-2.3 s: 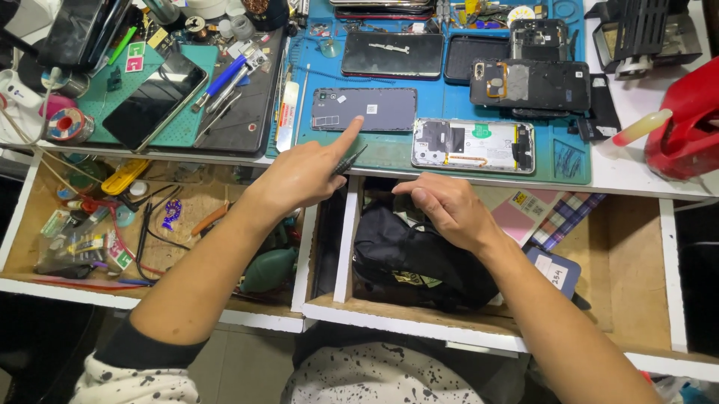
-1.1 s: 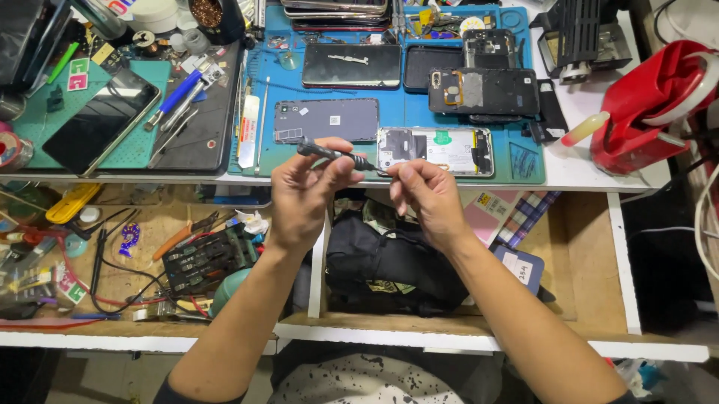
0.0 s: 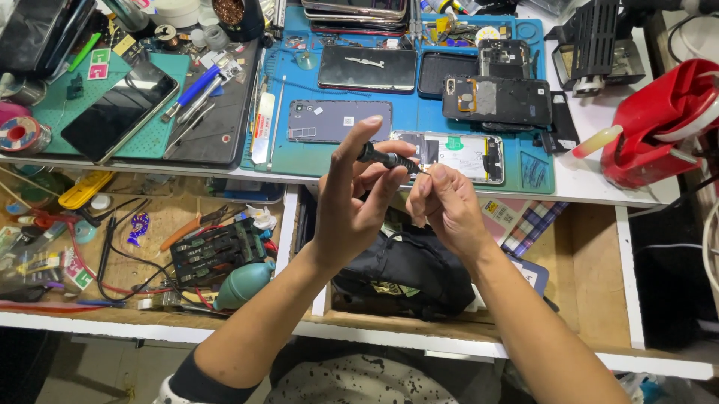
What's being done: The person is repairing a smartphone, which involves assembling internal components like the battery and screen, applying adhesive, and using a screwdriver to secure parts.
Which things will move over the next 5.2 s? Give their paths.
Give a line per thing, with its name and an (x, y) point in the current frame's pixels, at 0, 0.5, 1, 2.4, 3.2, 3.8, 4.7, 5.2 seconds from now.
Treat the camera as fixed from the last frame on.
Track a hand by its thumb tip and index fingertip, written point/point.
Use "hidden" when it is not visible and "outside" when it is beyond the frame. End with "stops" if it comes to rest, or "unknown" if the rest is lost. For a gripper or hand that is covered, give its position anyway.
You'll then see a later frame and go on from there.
black precision screwdriver: (389, 158) (383, 163) (490, 112) hidden hidden hidden hidden hidden
left hand: (401, 175)/(376, 129) (389, 170)/(367, 134) (494, 128)/(510, 78) (534, 120)/(565, 92) (549, 139)/(586, 102) (535, 123)/(586, 98) (528, 120)/(570, 81) (529, 124)/(576, 87)
right hand: (433, 172)/(423, 196) (432, 170)/(426, 200) (545, 161)/(513, 162) (545, 159)/(513, 155) (548, 163)/(523, 169) (549, 164)/(523, 166) (534, 162)/(510, 174) (537, 162)/(522, 169)

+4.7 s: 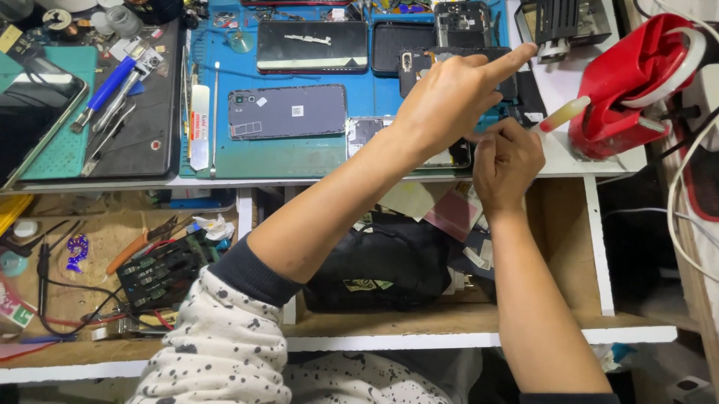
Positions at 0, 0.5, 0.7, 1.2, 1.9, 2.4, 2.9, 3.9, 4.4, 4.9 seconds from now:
black precision screwdriver: hidden hidden hidden (243, 142) (341, 139) (347, 140) (382, 135) (443, 128) hidden hidden
left hand: (488, 91)/(529, 45) (489, 95)/(535, 53) (427, 105)/(419, 56) (250, 141)/(224, 108) (341, 137)/(312, 85) (352, 142)/(316, 86) (378, 148)/(356, 90) (433, 134)/(440, 77) (466, 148)/(493, 100) (477, 144)/(514, 103)
right hand: (496, 137)/(473, 152) (500, 136)/(485, 145) (500, 135)/(467, 125) (521, 126)/(548, 79) (393, 158)/(398, 139) (437, 136)/(422, 132) (443, 136)/(421, 156) (481, 127)/(478, 155) (522, 139)/(480, 135) (509, 139)/(471, 140)

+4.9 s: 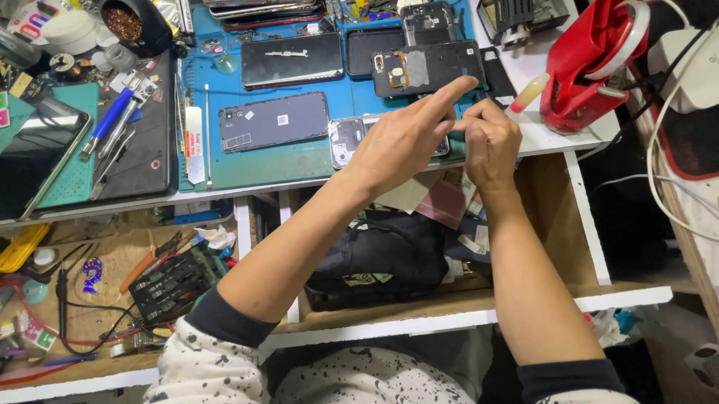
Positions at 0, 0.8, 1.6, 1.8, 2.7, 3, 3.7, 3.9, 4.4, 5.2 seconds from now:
left hand: (445, 128)/(470, 84) (453, 132)/(481, 86) (479, 131)/(478, 88) (470, 130)/(495, 87) (468, 138)/(508, 107) (475, 132)/(487, 86) (480, 134)/(484, 80) (463, 142)/(508, 101) (459, 135)/(508, 97) (467, 123)/(492, 86)
right hand: (473, 119)/(443, 126) (475, 122)/(464, 139) (471, 115)/(459, 130) (488, 113)/(469, 131) (493, 112)/(469, 131) (489, 114)/(459, 128) (492, 111)/(460, 125) (492, 112)/(470, 128) (497, 112)/(471, 127) (476, 115)/(464, 135)

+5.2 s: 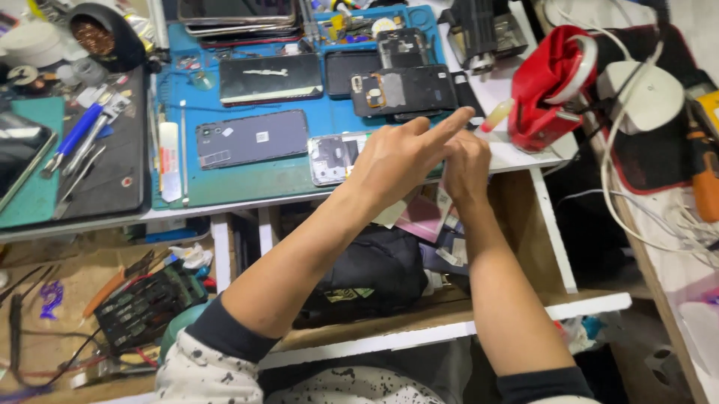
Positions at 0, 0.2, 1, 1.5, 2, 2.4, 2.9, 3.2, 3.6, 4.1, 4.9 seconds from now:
black precision screwdriver: hidden hidden hidden hidden (134, 97) (171, 151) stops
opened silver smartphone with green sticker: (366, 156) (366, 156) (366, 156) (366, 156) (366, 156) (366, 156) (369, 158) (372, 157) (378, 154) (370, 188) (390, 149)
left hand: (444, 145)/(467, 111) (450, 151)/(480, 117) (456, 143)/(474, 101) (409, 100)/(395, 42) (179, 149)/(155, 79) (297, 163)/(312, 114) (345, 194)/(356, 125) (347, 191)/(353, 134) (350, 191)/(355, 136) (306, 214)/(368, 155) (222, 131)/(218, 130)
right hand: (452, 137)/(441, 155) (449, 138)/(446, 154) (450, 136)/(452, 160) (445, 143)/(414, 142) (451, 142)/(421, 147) (427, 127)/(429, 150) (449, 133)/(418, 122) (444, 137)/(412, 123) (427, 135)/(411, 114) (416, 168)/(383, 166) (424, 128)/(365, 133)

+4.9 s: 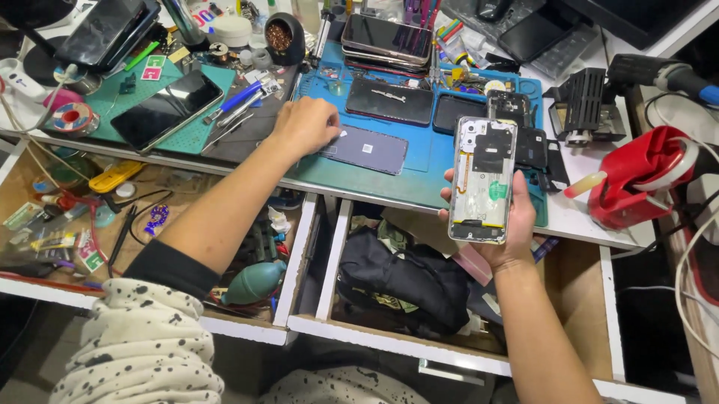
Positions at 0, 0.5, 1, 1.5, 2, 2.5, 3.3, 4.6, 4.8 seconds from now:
opened silver smartphone with green sticker: (482, 181) (473, 180) (479, 176) (476, 175) (469, 178) stops
small SIM card tray: hidden hidden (329, 149) (368, 156) (423, 165) (462, 171) (444, 175) (448, 182) (447, 181)
left hand: (336, 130)/(333, 129) (342, 132)/(341, 133) (322, 153)/(319, 153) (322, 159)/(321, 158) (431, 153)/(431, 146) (463, 171)/(462, 167) (442, 171)/(444, 161) (438, 151)/(442, 144) (440, 156)/(448, 149)
right hand: (519, 170)/(464, 161) (504, 170)/(456, 160) (509, 169)/(473, 151) (504, 168)/(475, 153) (499, 162)/(500, 133) (461, 178)/(460, 179) (448, 182)/(449, 188) (456, 176)/(454, 183) (454, 178)/(453, 184)

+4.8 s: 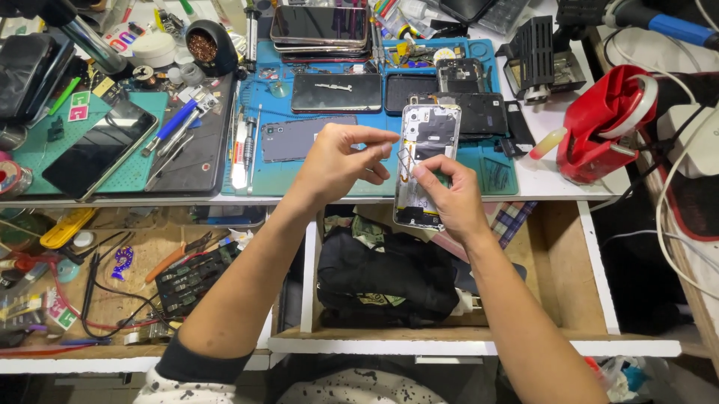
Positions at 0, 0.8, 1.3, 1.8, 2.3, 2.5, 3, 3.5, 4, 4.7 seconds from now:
opened silver smartphone with green sticker: (428, 166) (419, 170) (417, 174) (424, 169) (424, 171) (424, 171) (455, 155) (459, 152) (449, 158) (452, 152)
small SIM card tray: (406, 172) (400, 170) (399, 178) (406, 171) (418, 167) (422, 165) (435, 161) (427, 163) (419, 164) (398, 159)
left hand: (389, 149)/(397, 139) (386, 166)/(396, 153) (387, 172)/(389, 170) (408, 158)/(406, 152) (413, 177)/(421, 145) (411, 178)/(411, 127) (426, 163)/(430, 170) (433, 160)/(435, 157) (420, 149)/(422, 153) (403, 175)/(407, 178)
right hand: (411, 168)/(411, 174) (405, 177)/(405, 183) (405, 180)/(404, 187) (410, 170)/(410, 176) (418, 167)/(418, 179) (415, 169)/(414, 179) (440, 150)/(438, 162) (441, 151)/(439, 162) (453, 147)/(437, 153) (478, 163)/(450, 120)

